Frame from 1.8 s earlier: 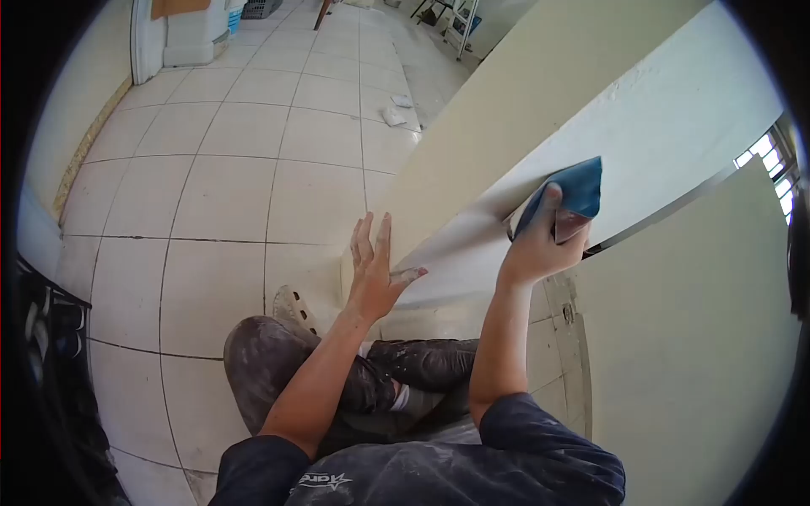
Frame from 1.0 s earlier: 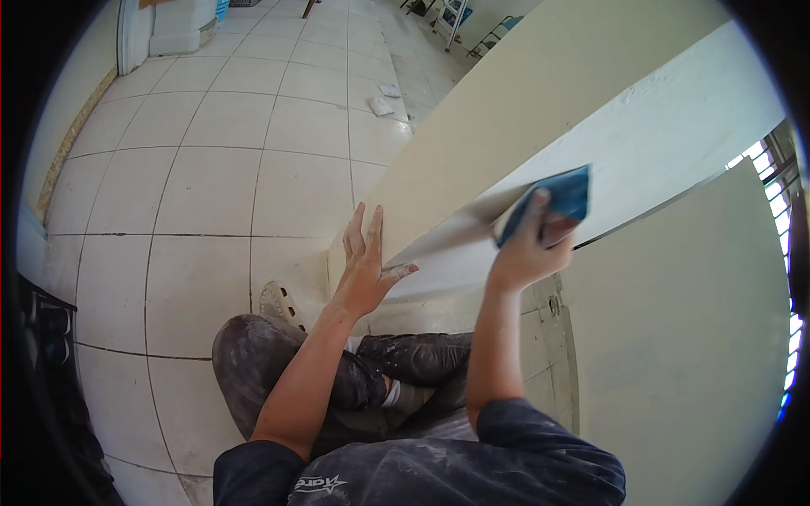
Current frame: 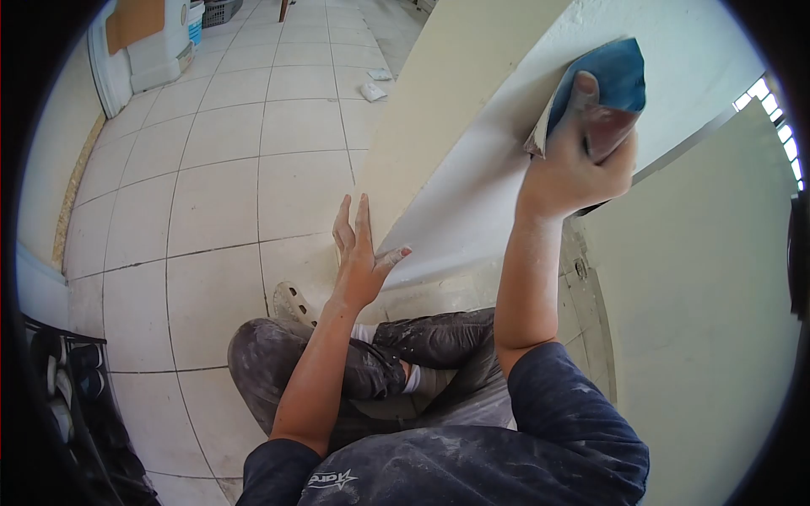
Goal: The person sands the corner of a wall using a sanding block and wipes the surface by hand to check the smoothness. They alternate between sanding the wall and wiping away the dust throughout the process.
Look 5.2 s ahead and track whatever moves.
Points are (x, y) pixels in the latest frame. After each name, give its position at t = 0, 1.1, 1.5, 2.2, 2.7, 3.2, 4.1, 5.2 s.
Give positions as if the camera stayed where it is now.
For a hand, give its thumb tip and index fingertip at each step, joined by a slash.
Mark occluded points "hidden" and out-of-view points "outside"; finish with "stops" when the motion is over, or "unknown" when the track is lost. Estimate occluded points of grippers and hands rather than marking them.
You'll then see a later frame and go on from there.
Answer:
folded blue sandpaper: (595, 96) (569, 247) (555, 250) (567, 231) (500, 205) (507, 129) (563, 86) (457, 185)
left hand: (408, 250)/(363, 197) (528, 181)/(541, 111) (528, 163)/(548, 105) (409, 253)/(379, 223) (399, 255)/(357, 218) (396, 257)/(361, 215) stops
right hand: (574, 83)/(577, 113) (568, 246)/(569, 244) (556, 246)/(555, 247) (566, 228)/(575, 231) (493, 182)/(550, 198) (494, 110)/(526, 130) (560, 58)/(560, 116) (452, 156)/(480, 160)

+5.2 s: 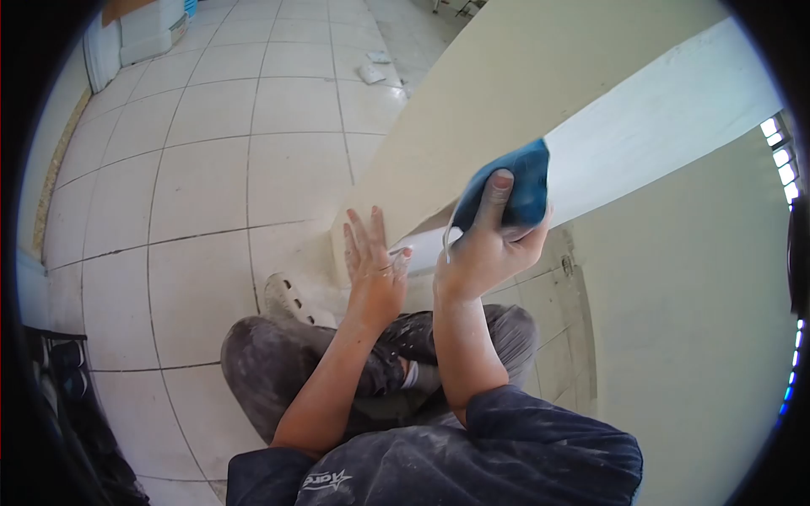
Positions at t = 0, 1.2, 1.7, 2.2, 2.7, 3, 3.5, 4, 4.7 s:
folded blue sandpaper: (506, 192) (534, 182) (501, 197) (564, 151) (599, 134) (542, 161) (614, 106) (621, 104) (563, 124)
right hand: (508, 161)/(529, 167) (539, 153)/(548, 169) (502, 172)/(515, 186) (568, 123)/(579, 140) (591, 115)/(587, 150) (556, 133)/(556, 165) (592, 86)/(607, 147) (610, 67)/(623, 139) (577, 125)/(600, 146)

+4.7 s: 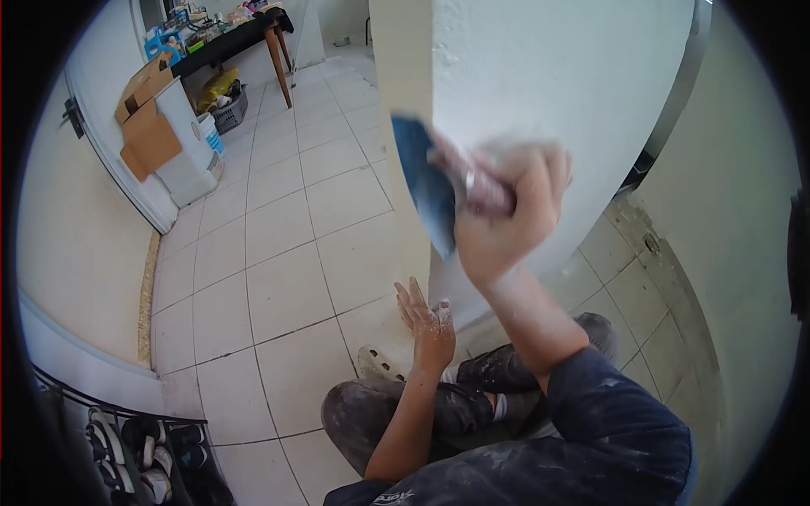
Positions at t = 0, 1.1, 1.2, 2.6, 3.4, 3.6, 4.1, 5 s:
folded blue sandpaper: (430, 181) (437, 243) (438, 209) (611, 253) (618, 249) (623, 244) (635, 414) (514, 294)
left hand: (445, 307)/(411, 282) (445, 308)/(410, 284) (445, 307)/(411, 283) (480, 249)/(465, 212) (479, 370)/(470, 342) (498, 387)/(480, 371) (585, 409)/(629, 400) (507, 324)/(494, 249)
right hand: (446, 170)/(477, 172) (452, 219)/(478, 224) (476, 182)/(496, 188) (612, 254)/(607, 254) (625, 242)/(621, 240) (631, 237)/(624, 232) (635, 406)/(653, 395) (539, 322)/(536, 299)

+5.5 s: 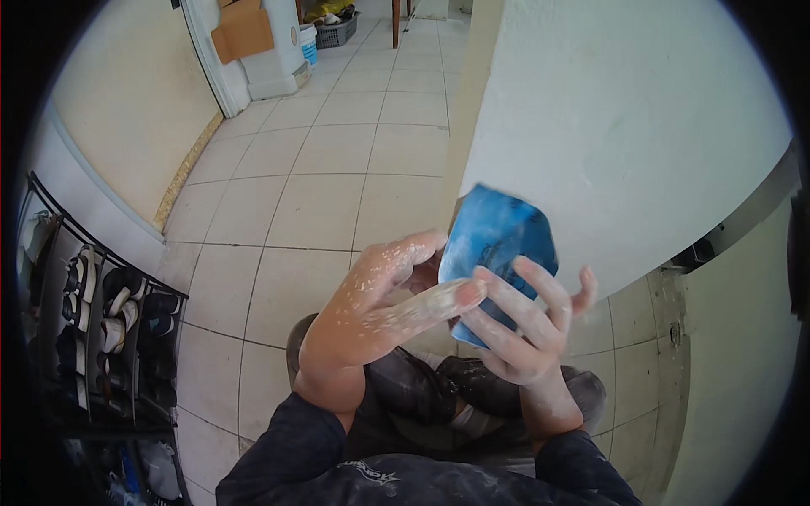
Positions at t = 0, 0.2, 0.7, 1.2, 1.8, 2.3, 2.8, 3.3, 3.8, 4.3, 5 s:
folded blue sandpaper: (499, 250) (492, 243) (544, 243) (474, 251) (493, 205) (471, 199) (473, 257) (518, 297) (446, 372) (444, 363) (428, 166)
left hand: (472, 274)/(463, 280) (447, 252)/(434, 253) (436, 226)/(412, 231) (408, 196)/(408, 219) (411, 205)/(395, 214) (330, 144)/(357, 151) (450, 180)/(433, 143) (403, 188)/(383, 147) (431, 327)/(442, 323) (409, 382)/(437, 327) (429, 193)/(431, 167)
right hand: (451, 330)/(470, 296) (441, 352)/(462, 292) (539, 256)/(598, 237) (458, 237)/(473, 222) (487, 189)/(506, 172) (464, 165)/(492, 157) (465, 241)/(470, 234) (516, 299)/(536, 286) (557, 372)/(496, 342) (481, 325)/(432, 302) (565, 315)/(573, 299)

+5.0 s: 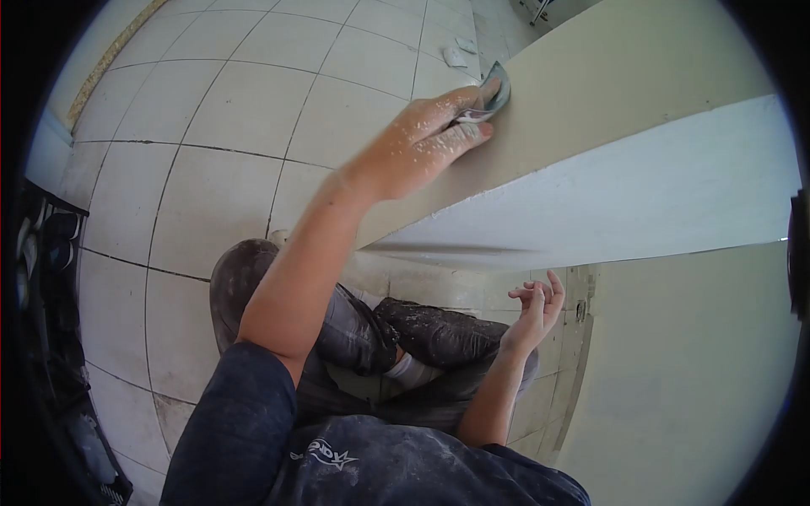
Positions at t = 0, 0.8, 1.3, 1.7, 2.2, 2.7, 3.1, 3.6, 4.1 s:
folded blue sandpaper: (489, 96) (483, 99) (493, 109) (484, 124) (479, 117) (507, 131) (508, 125) (517, 136) (535, 140)
left hand: (486, 129)/(483, 97) (505, 136)/(486, 123) (513, 147)/(504, 144) (502, 147)/(489, 156) (493, 150)/(491, 162) (519, 165)/(497, 186) (518, 151)/(496, 167) (539, 161)/(505, 177) (556, 188)/(521, 212)
right hand: (540, 286)/(547, 272) (484, 269)/(480, 260) (483, 267)/(479, 260) (473, 265)/(460, 258) (400, 295)/(405, 288) stops

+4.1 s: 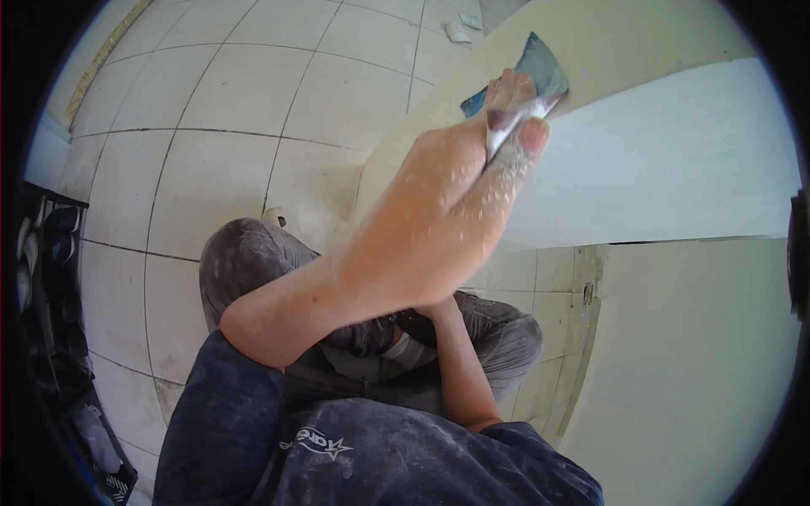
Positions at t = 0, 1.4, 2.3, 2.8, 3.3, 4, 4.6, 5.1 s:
folded blue sandpaper: (524, 86) (518, 120) (523, 117) (502, 41) (542, 39) (476, 37) (502, 57) (545, 85)
left hand: (550, 138)/(513, 173) (511, 208)/(506, 123) (535, 161)/(527, 129) (502, 106)/(509, 65) (564, 128)/(568, 48) (483, 64)/(474, 94) (526, 80)/(480, 125) (583, 154)/(519, 190)

